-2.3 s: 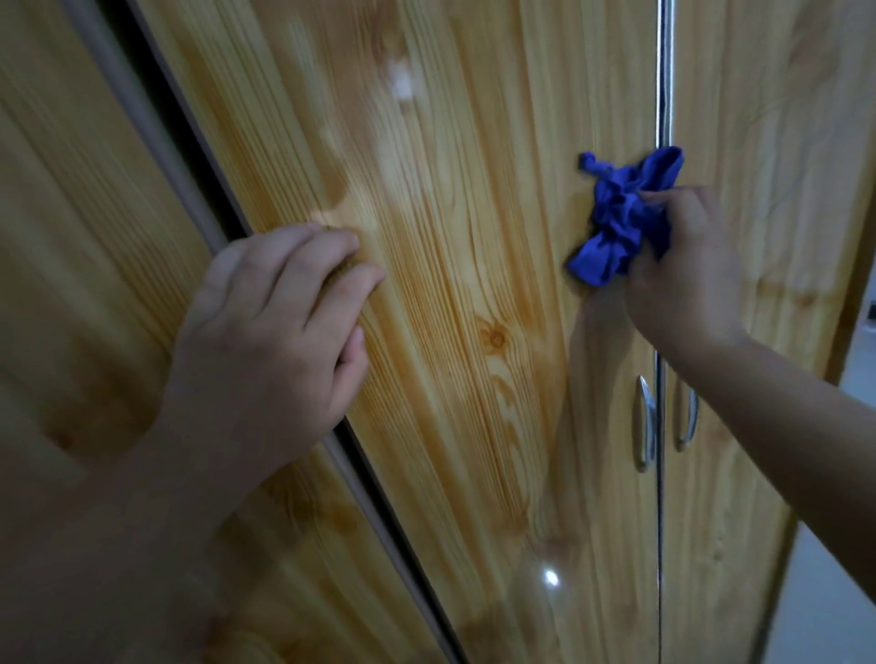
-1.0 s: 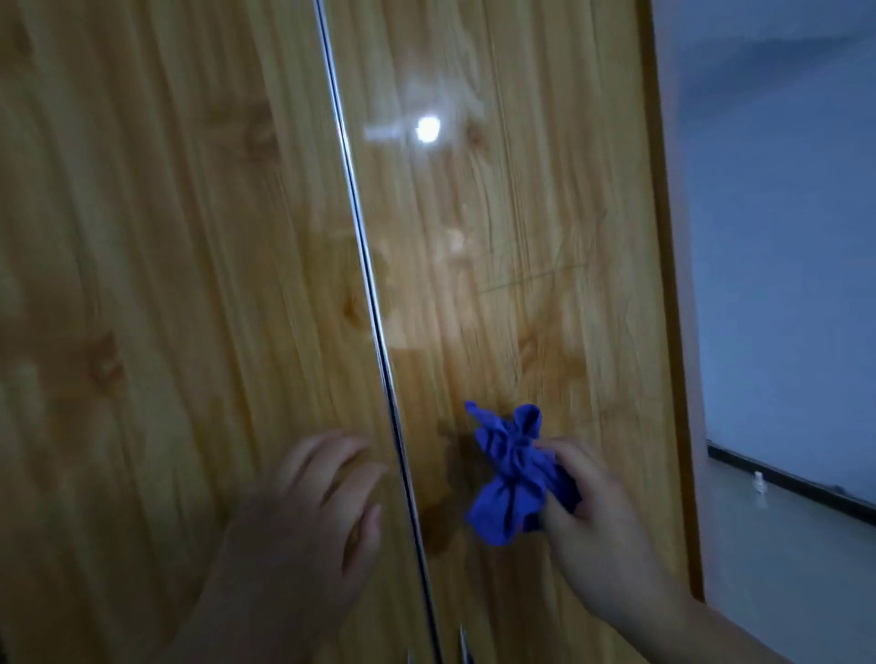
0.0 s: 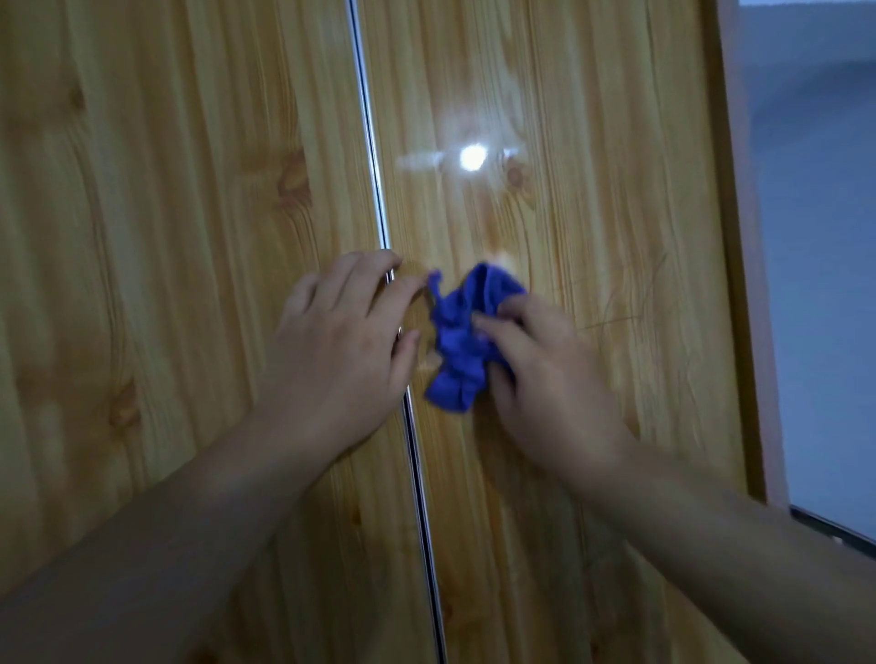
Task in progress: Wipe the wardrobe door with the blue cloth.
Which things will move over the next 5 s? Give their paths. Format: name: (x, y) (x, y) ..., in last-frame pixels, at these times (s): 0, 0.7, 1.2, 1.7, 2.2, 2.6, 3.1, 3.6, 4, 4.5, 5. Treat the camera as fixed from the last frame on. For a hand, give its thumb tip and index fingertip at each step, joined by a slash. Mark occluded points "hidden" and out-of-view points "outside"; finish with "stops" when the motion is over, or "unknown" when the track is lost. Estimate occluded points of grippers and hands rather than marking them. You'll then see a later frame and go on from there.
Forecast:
blue cloth: (468, 335) (534, 264) (463, 274) (519, 503) (597, 231) (526, 530) (663, 211) (561, 572) (673, 254) (651, 543) (556, 513)
left hand: (405, 332)/(404, 284) (404, 330)/(405, 282) (403, 326)/(404, 276) (405, 330)/(405, 284) (468, 364)/(468, 318) (471, 359)/(464, 314) (473, 364)/(465, 315) (472, 367)/(463, 314) (474, 368)/(468, 312) (471, 370)/(469, 310) (454, 548)/(467, 481)
right hand: (490, 351)/(480, 319) (568, 265)/(549, 244) (492, 284)/(484, 268) (542, 514)/(518, 483) (618, 248)/(608, 228) (515, 551)/(526, 529) (697, 225)/(681, 209) (572, 570)/(552, 569) (707, 270)/(692, 246) (665, 568)/(663, 526) (583, 542)/(581, 489)

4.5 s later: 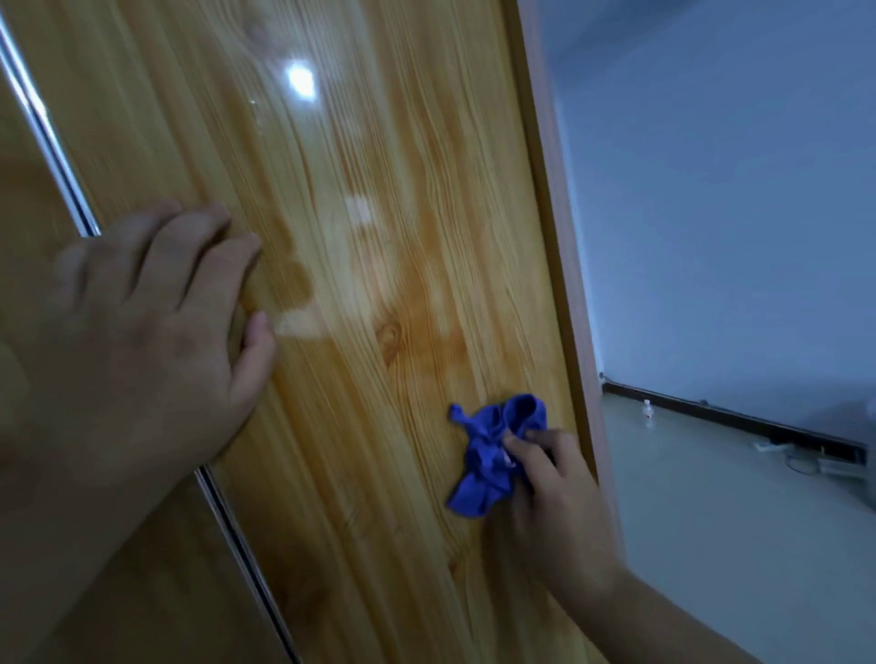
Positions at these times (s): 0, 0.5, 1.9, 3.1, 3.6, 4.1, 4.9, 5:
blue cloth: (493, 453) (380, 455) (365, 577) (469, 554) (310, 580) (557, 487) outside outside
left hand: (253, 310)/(235, 231) (262, 532)/(269, 448) (249, 547)/(242, 458) (248, 548)/(248, 452) unknown
right hand: (506, 472)/(502, 434) (411, 477)/(405, 422) (376, 603)/(373, 551) (484, 572)/(484, 539) (297, 613)/(317, 606) (577, 507)/(566, 479) outside outside

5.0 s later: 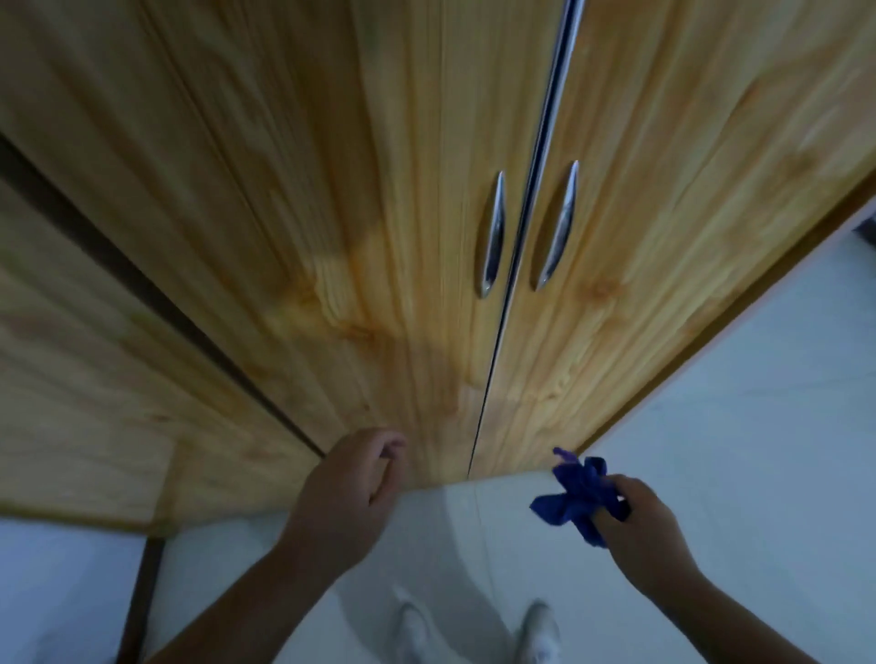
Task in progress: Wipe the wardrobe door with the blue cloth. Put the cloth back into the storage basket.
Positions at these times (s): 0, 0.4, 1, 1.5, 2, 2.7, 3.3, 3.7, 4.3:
blue cloth: (580, 498) (597, 632) outside outside outside outside outside outside outside
left hand: (401, 455)/(406, 442) (417, 564)/(421, 559) (649, 565)/(644, 578) (768, 533)/(776, 546) outside outside outside outside outside
right hand: (600, 512)/(595, 520) (618, 647)/(616, 652) outside outside outside outside outside outside outside

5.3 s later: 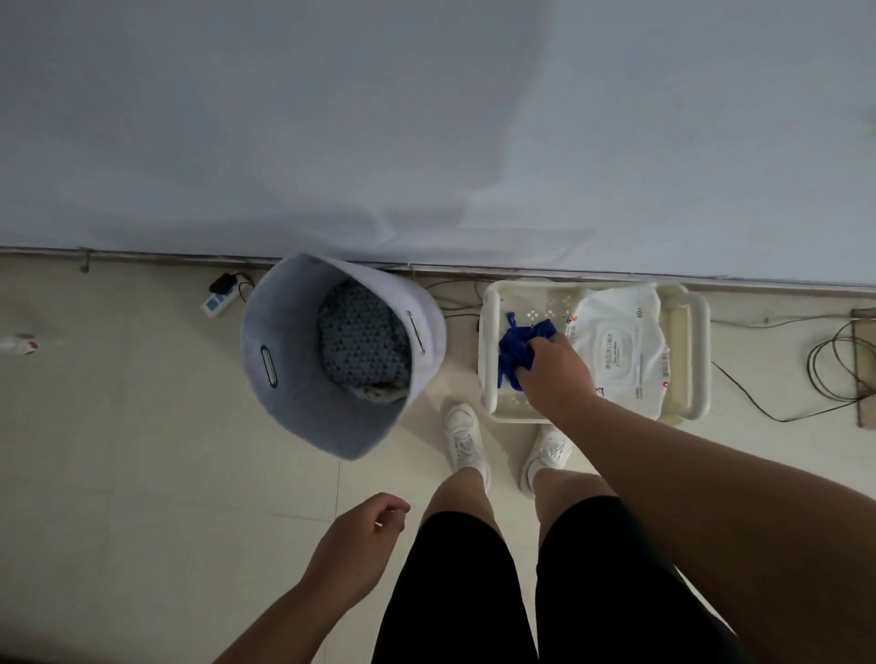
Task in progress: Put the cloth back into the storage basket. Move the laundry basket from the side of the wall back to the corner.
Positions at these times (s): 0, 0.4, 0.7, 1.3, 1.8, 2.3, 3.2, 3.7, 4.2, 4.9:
gray felt laundry basket with clothes: (342, 355) (342, 355) (342, 355) (342, 355) (342, 355) (348, 354) (274, 431) (255, 455) (240, 592) outside
left hand: (398, 513)/(411, 516) (428, 479)/(441, 478) (440, 494)/(454, 503) (247, 554)/(262, 555) (197, 444)/(205, 452) (268, 382)/(262, 376) (102, 497)/(113, 482) (20, 583)/(74, 598) outside outside
right hand: (523, 366)/(530, 363) (544, 378)/(543, 363) (621, 446)/(619, 444) (504, 479)/(503, 493) (389, 402)/(387, 412) (402, 344)/(409, 349) (357, 390)/(348, 404) (295, 346)/(293, 367) (129, 479)/(161, 480) outside

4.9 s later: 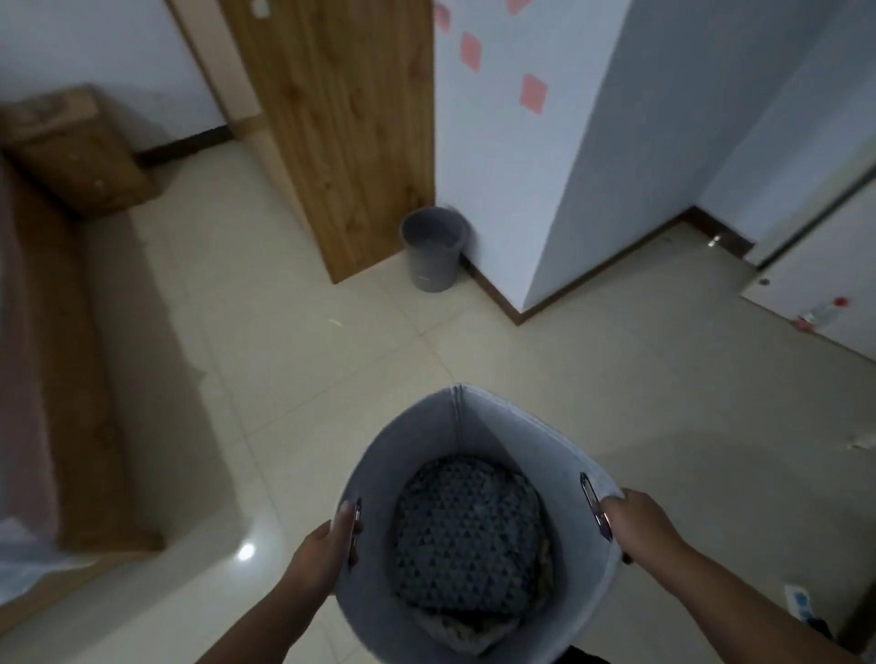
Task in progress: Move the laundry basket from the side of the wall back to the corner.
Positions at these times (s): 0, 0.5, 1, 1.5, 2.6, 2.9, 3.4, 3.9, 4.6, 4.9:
gray felt laundry basket with clothes: (478, 534) (369, 406) (273, 317) (196, 236) (79, 113) (73, 94) (59, 58) (56, 30) (96, 16) (112, 35)
left hand: (349, 499)/(365, 539) (237, 418)/(275, 456) (150, 346)/(191, 370) (85, 252)/(120, 280) outside/(14, 142) outside/(10, 118) outside/(3, 81) outside/(10, 40) outside/(66, 19) (105, 19)/(96, 30)
right hand: (602, 513)/(603, 532) (458, 356)/(462, 366) (344, 269)/(341, 276) (272, 203)/(269, 203) (148, 88)/(146, 94) (141, 77)/(138, 82) (119, 45)/(114, 45) (109, 23)/(110, 32) (130, 22)/(127, 21) (139, 41)/(137, 45)

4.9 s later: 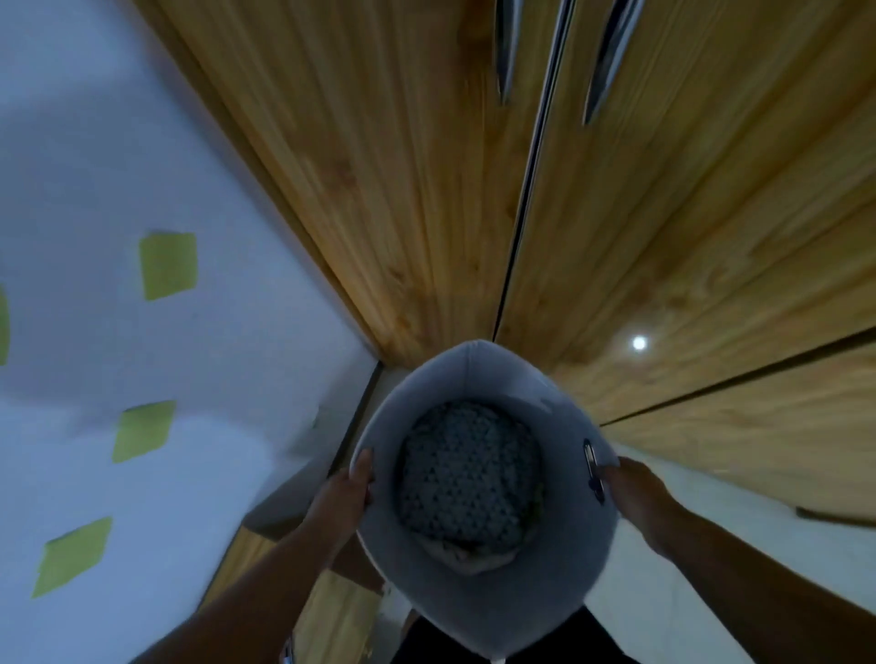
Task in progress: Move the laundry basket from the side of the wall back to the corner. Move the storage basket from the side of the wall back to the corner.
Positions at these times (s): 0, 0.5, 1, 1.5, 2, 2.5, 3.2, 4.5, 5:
gray felt laundry basket with clothes: (483, 497) (463, 451) (467, 462) (472, 454) (472, 454) (472, 454) hidden hidden hidden
left hand: (367, 445)/(377, 489) (384, 431)/(384, 443) (394, 457)/(391, 453) (401, 459)/(410, 458) (511, 507)/(513, 526) (754, 654)/outside outside outside outside
right hand: (596, 479)/(593, 489) (549, 459)/(550, 466) (542, 470)/(541, 477) (564, 488)/(558, 491) outside outside outside outside unknown

